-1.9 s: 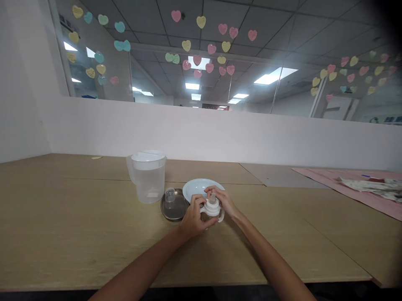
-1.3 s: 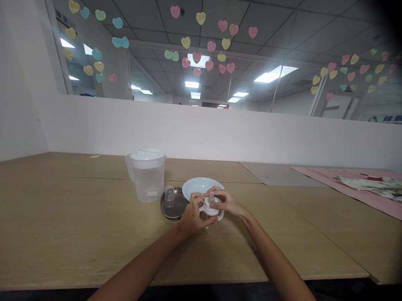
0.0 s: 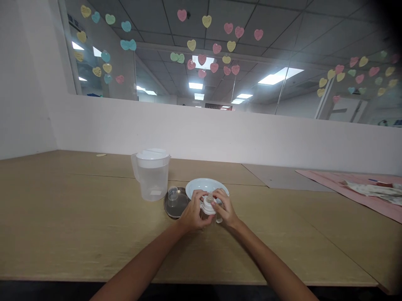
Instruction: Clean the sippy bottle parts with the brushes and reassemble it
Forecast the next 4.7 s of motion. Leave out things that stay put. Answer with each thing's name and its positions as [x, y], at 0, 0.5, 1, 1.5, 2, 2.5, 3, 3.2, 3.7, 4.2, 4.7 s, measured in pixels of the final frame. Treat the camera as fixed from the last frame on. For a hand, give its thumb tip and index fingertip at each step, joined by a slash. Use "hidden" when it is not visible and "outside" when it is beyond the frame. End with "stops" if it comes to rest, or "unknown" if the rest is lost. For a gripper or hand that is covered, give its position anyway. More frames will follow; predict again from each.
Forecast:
clear dome cap: [173, 196] [173, 196] [173, 196] [173, 196] [173, 194] [197, 192] [211, 197] stops
left hand: [211, 215]/[208, 194] [210, 215]/[208, 195] [208, 216]/[208, 195] [208, 216]/[208, 196] [179, 190]/[178, 182] [199, 197]/[192, 184] [210, 206]/[215, 191] [210, 207]/[213, 191] [211, 205]/[212, 191] [210, 203]/[212, 193] [211, 211]/[209, 190]
right hand: [213, 202]/[209, 198] [211, 204]/[207, 204] [206, 205]/[212, 202] [206, 207]/[210, 203] [208, 208]/[210, 202] [207, 208]/[208, 201] [208, 208]/[216, 185] [207, 208]/[215, 185] [208, 207]/[211, 187] stops

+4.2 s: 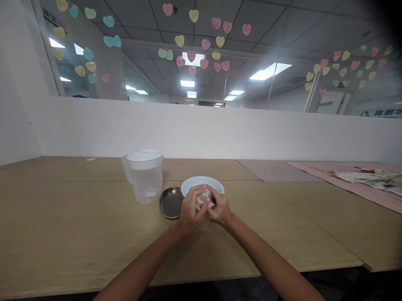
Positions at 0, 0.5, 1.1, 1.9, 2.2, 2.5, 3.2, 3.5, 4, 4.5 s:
clear dome cap: [203, 196] [204, 195] [207, 195] [209, 194] [215, 190] [215, 189] [214, 190] [210, 192] hidden hidden
left hand: [205, 201]/[206, 191] [206, 208]/[203, 188] [209, 212]/[204, 186] [210, 214]/[204, 187] [211, 212]/[204, 186] stops
right hand: [205, 204]/[206, 186] [206, 205]/[206, 186] [206, 205]/[208, 187] [210, 201]/[210, 186] [214, 197]/[220, 183] [214, 197]/[221, 184] [213, 194]/[209, 184] [212, 195]/[206, 190] [209, 189]/[204, 193] [210, 188]/[207, 197]

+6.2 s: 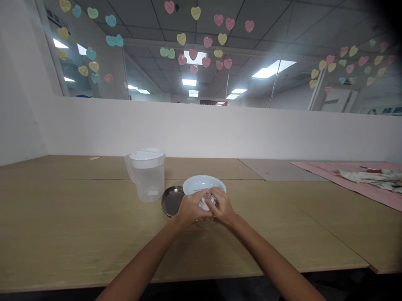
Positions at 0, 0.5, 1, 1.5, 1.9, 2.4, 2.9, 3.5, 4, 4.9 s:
white screw collar with nipple: [207, 201] [206, 200] [207, 201] [207, 201] [207, 200] [207, 201] [209, 201] [223, 179] [225, 187] [233, 181]
left hand: [208, 210]/[209, 194] [209, 212]/[209, 191] [208, 211]/[210, 193] [209, 212]/[207, 195] [208, 215]/[206, 185] [211, 214]/[206, 180] [213, 215]/[202, 178] [214, 215]/[203, 179] [214, 215]/[206, 180] [215, 215]/[207, 181]
right hand: [207, 200]/[207, 199] [207, 201]/[207, 200] [207, 201]/[206, 200] [207, 201]/[206, 199] [201, 208]/[205, 194] [210, 209]/[202, 196] [210, 203]/[208, 176] [223, 182]/[223, 174] [217, 194]/[216, 185] [230, 175]/[231, 173]

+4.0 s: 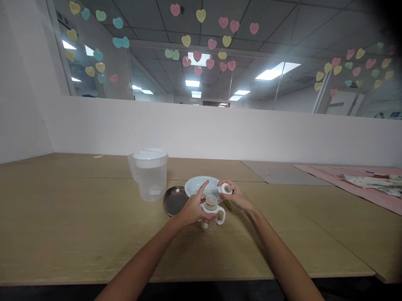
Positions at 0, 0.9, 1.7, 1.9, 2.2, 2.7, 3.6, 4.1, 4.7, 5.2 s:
white screw collar with nipple: [227, 189] [235, 183] [225, 188] [221, 189] [221, 191] [225, 191] [227, 193] [224, 186] [228, 189] [222, 186]
translucent lidded pitcher: [151, 175] [151, 175] [151, 175] [151, 175] [151, 175] [151, 175] [150, 172] [159, 169] [169, 167] [169, 165]
left hand: [216, 217]/[208, 181] [217, 217]/[209, 182] [218, 217]/[210, 183] [218, 216]/[210, 183] [218, 216]/[211, 184] [218, 216]/[210, 184] [164, 175]/[145, 171] unknown
right hand: [219, 195]/[218, 186] [232, 177]/[233, 175] [220, 185]/[219, 186] [217, 187]/[216, 187] [224, 182]/[218, 185] [224, 181]/[223, 186] [226, 181]/[224, 190] [227, 178]/[226, 183] [228, 180]/[226, 182] [222, 183]/[220, 180]

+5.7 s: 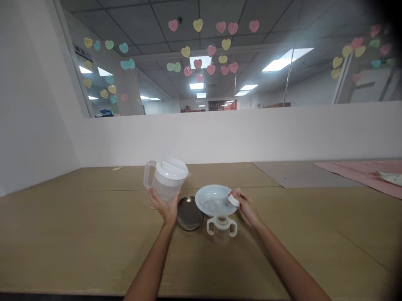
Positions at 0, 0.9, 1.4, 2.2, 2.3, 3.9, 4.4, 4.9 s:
translucent lidded pitcher: [168, 181] [179, 185] [182, 186] [183, 187] [183, 186] hidden hidden [164, 188]
yellow sponge brush with green handle: hidden hidden hidden hidden [235, 214] [239, 196] [246, 191] [252, 186]
left hand: [178, 193]/[152, 187] [185, 197]/[177, 184] [187, 199]/[183, 186] [187, 199]/[180, 185] [188, 199]/[179, 184] unknown
right hand: [233, 195]/[230, 194] [229, 199]/[228, 200] [230, 203]/[228, 195] [235, 200]/[229, 210] [236, 201]/[231, 213] [241, 205]/[242, 209] unknown

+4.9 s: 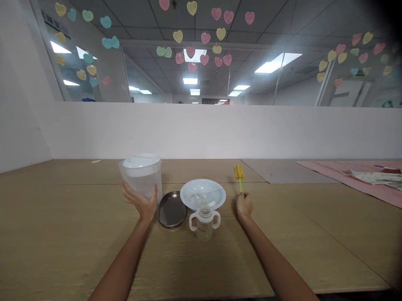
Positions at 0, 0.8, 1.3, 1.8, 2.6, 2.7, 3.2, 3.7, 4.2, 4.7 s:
yellow sponge brush with green handle: [240, 180] [227, 175] [208, 188] [210, 188] [208, 199] [209, 197] [210, 196] [215, 186] [217, 174] [219, 185]
clear straw piece with white weight: hidden [190, 188] [186, 181] [190, 186] [191, 194] [192, 193] [190, 194] [168, 194] [166, 202] [164, 209]
left hand: [156, 186]/[128, 181] [187, 184]/[191, 183] [190, 186]/[192, 184] [194, 188]/[197, 184] [193, 189]/[193, 191] [192, 188]/[192, 190] [192, 190]/[192, 196] [167, 183]/[170, 186] [176, 195]/[178, 192] [196, 199]/[196, 204]
right hand: [242, 193]/[240, 194] [235, 191]/[231, 190] [224, 195]/[222, 200] [227, 195]/[225, 199] [226, 198]/[227, 203] [226, 197]/[227, 202] [228, 197]/[227, 202] [232, 193]/[231, 198] [232, 188]/[230, 185] [242, 181]/[239, 183]

